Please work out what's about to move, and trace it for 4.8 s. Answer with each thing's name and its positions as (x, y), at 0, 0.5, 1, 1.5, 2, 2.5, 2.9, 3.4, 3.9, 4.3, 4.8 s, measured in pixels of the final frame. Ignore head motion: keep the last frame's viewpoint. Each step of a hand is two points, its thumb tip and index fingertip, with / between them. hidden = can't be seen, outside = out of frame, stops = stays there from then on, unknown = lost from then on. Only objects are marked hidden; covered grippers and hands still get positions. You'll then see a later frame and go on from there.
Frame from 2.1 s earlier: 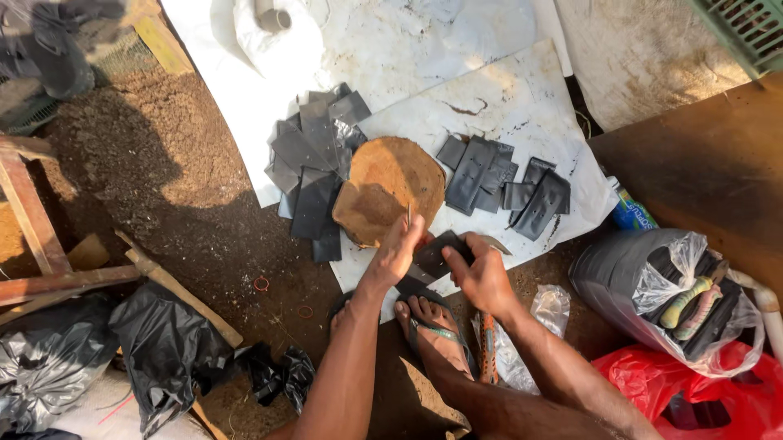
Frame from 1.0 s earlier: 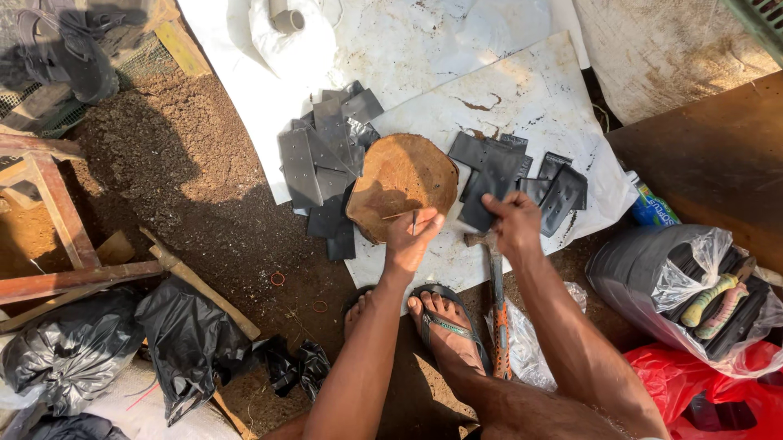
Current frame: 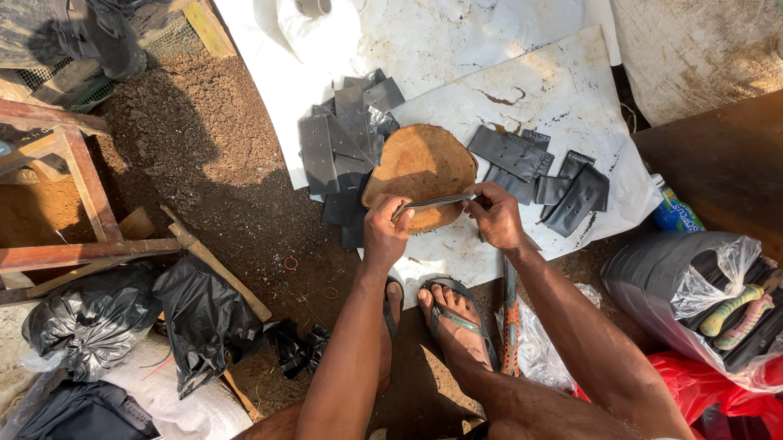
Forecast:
claw hammer with orange and black handle: (510, 299) (510, 299) (510, 299) (510, 299) (510, 299) (510, 299) (510, 288) (509, 289) (520, 284) (499, 236) (527, 221)
flat black plastic planting bag: (437, 203) (425, 207) (420, 205) (429, 201) (439, 198) (425, 201) (427, 204) (425, 204) (421, 204) stops
thin metal nail: hidden hidden hidden (392, 195) (434, 186) (445, 188) stops
left hand: (410, 210)/(406, 200) (404, 212)/(389, 197) (392, 210)/(379, 205) (396, 195)/(392, 183) (436, 187)/(436, 179) (443, 189)/(441, 182) (442, 188)/(441, 187) (441, 188)/(440, 187) (444, 198)/(448, 185) (441, 199)/(446, 186) (436, 204)/(444, 187)
right hand: (464, 203)/(466, 196) (460, 203)/(465, 200) (455, 211)/(462, 196) (461, 219)/(458, 198) (460, 226)/(456, 200) (468, 235)/(471, 215) (508, 278)/(518, 276) (500, 286)/(522, 280) (509, 276)/(513, 283) (496, 238)/(509, 239) (522, 230)/(526, 222)

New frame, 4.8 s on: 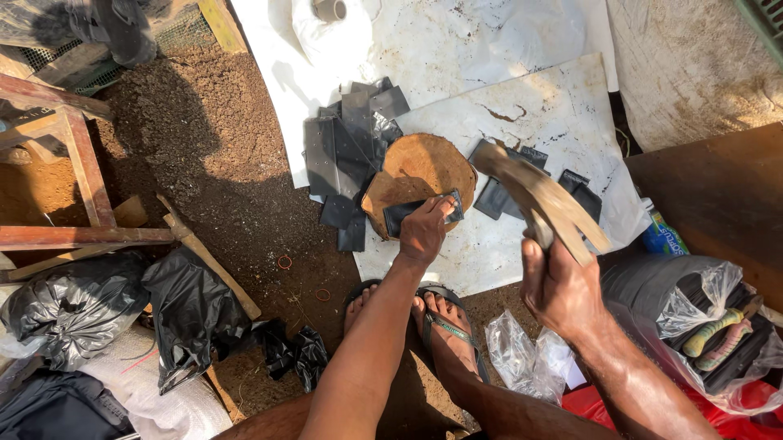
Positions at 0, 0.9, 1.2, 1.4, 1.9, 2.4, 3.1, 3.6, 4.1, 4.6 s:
claw hammer with orange and black handle: (547, 232) (507, 240) (513, 295) (511, 304) (499, 327) stops
flat black plastic planting bag: (422, 213) (418, 210) (418, 193) (414, 204) (447, 257) (440, 281) (375, 161) (380, 171) (394, 175) (412, 218)
thin metal nail: (449, 202) (448, 198) (410, 176) (399, 170) hidden hidden hidden hidden hidden (364, 211)
left hand: (441, 214)/(450, 198) (437, 210)/(444, 199) (403, 175)/(410, 171) (395, 173)/(404, 167) (455, 214)/(460, 222) (379, 199)/(387, 203) (299, 191)/(304, 194) (359, 182)/(362, 177) (387, 188)/(376, 194) (352, 205)/(345, 193)
right hand: (531, 244)/(535, 237) (499, 253)/(505, 262) (499, 281)/(504, 299) (496, 290)/(504, 310) (452, 256)/(461, 243) (444, 266)/(452, 263) (415, 175)/(410, 170) (420, 199)/(418, 177) (443, 205)/(439, 185) (447, 222)/(442, 206)

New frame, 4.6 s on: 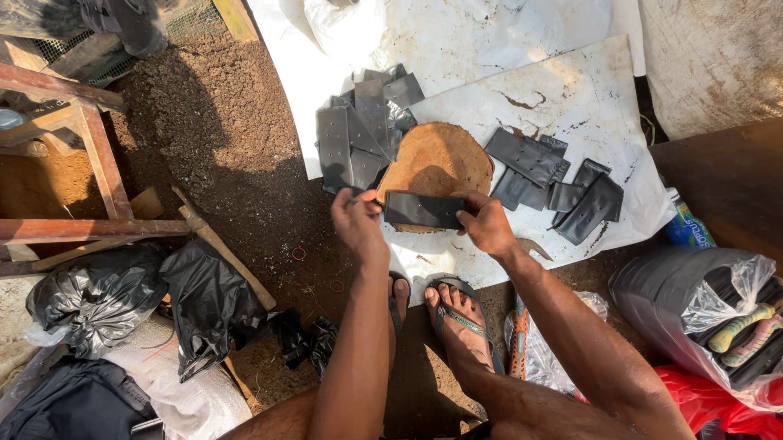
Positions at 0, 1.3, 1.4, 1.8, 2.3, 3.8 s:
claw hammer with orange and black handle: (520, 315) (527, 297) (533, 294) (531, 245) (521, 247) (513, 316)
flat black plastic planting bag: (423, 210) (428, 210) (429, 209) (429, 209) (422, 208) (454, 250)
thin metal nail: (374, 203) (458, 204) (458, 205) (460, 204) (447, 200) (348, 179)
left hand: (363, 197)/(356, 185) (456, 212)/(459, 204) (455, 212)/(459, 202) (452, 216)/(459, 204) (438, 202)/(441, 197) (367, 180)/(372, 178)
right hand: (459, 214)/(454, 197) (517, 294)/(527, 293) (521, 292)/(527, 288) (521, 260)/(531, 253) (512, 254)/(518, 254) (466, 243)/(476, 239)

